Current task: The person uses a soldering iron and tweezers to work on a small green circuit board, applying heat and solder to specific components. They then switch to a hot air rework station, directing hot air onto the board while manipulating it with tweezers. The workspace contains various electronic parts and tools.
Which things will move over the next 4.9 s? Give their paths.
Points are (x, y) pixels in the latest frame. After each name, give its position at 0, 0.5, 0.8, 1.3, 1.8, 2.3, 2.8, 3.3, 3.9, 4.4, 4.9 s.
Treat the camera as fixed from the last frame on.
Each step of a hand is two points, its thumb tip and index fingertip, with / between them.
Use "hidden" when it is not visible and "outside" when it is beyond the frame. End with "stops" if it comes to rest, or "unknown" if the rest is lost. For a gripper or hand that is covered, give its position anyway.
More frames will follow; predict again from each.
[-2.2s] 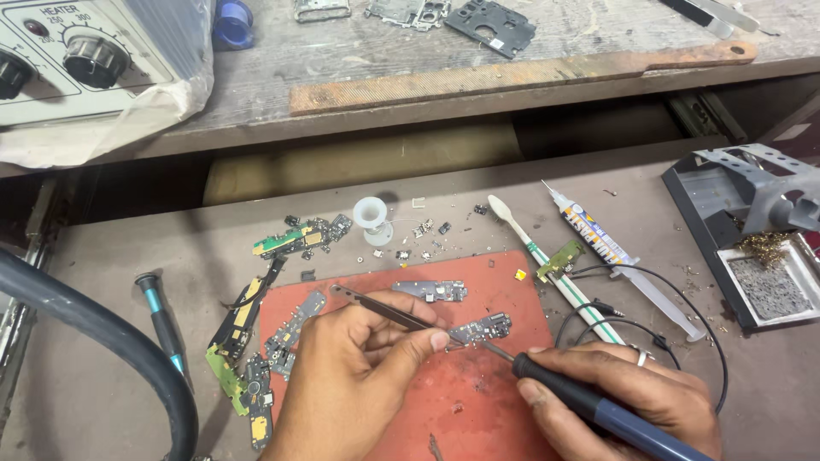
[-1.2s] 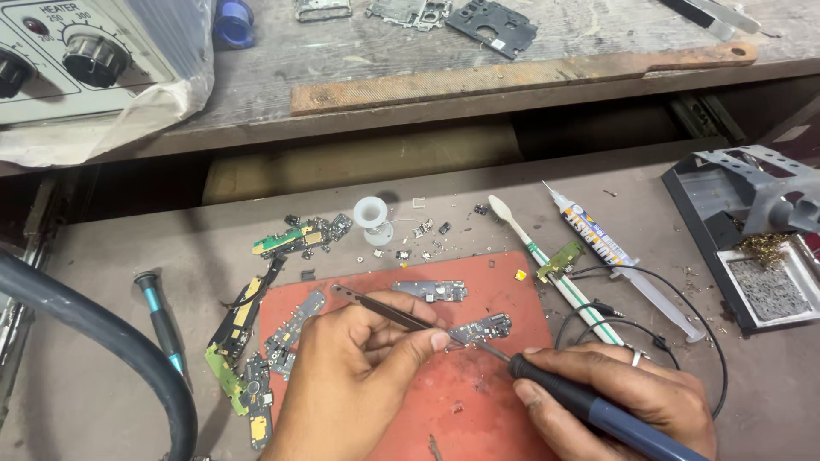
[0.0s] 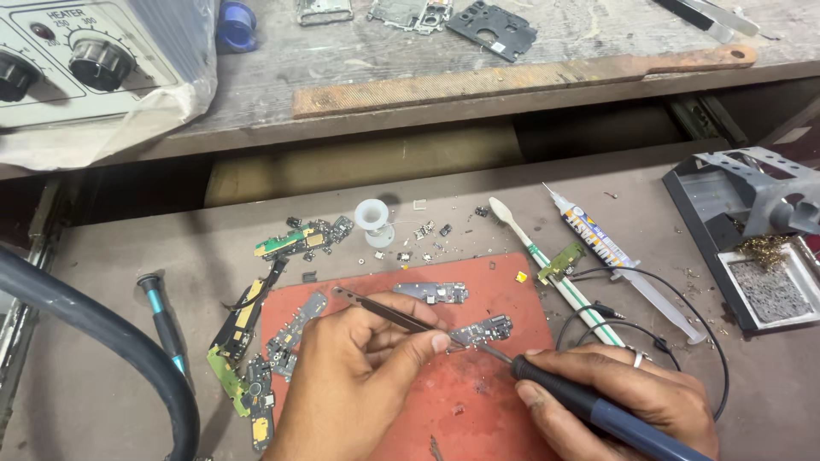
blue and black soldering iron: (578, 401) (580, 403) (580, 403) (582, 403) (591, 403) (590, 405) (597, 402) (590, 396) (588, 397) (592, 398) (594, 401)
right hand: (533, 392)/(535, 355) (536, 393)/(540, 359) (534, 394)/(538, 360) (536, 393)/(540, 358) (544, 386)/(549, 354) (539, 390)/(545, 358) (548, 388)/(554, 354) stops

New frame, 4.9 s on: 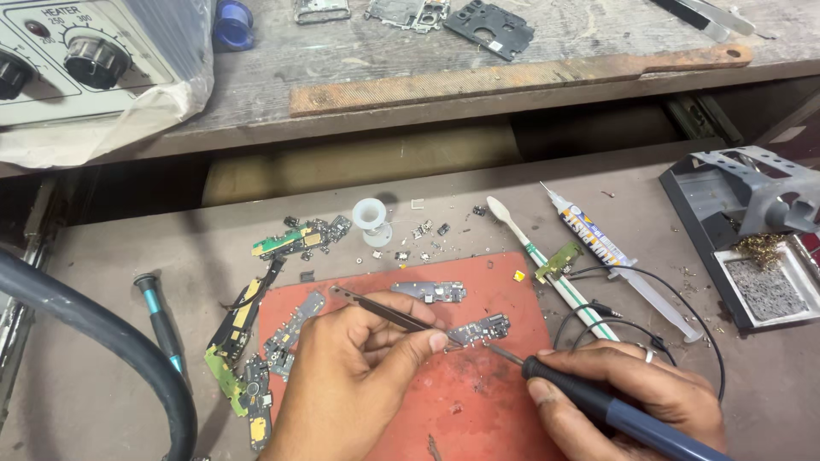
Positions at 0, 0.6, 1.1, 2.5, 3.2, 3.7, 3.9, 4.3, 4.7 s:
blue and black soldering iron: (592, 401) (579, 396) (579, 394) outside outside outside outside outside outside
dark slim tweezers: (389, 314) (390, 314) (390, 313) (546, 245) hidden hidden hidden hidden hidden
small grey circuit board: (479, 329) (479, 330) (479, 329) (522, 323) hidden hidden hidden hidden hidden
left hand: (432, 339)/(431, 320) (433, 338)/(430, 319) (431, 337)/(430, 318) (537, 267)/(529, 243) (793, 197)/(784, 170) (797, 194)/(790, 161) (793, 195)/(785, 163) stops
right hand: (542, 387)/(548, 354) (532, 384)/(535, 352) (533, 385)/(537, 351) (763, 350)/(751, 320) outside outside outside outside outside

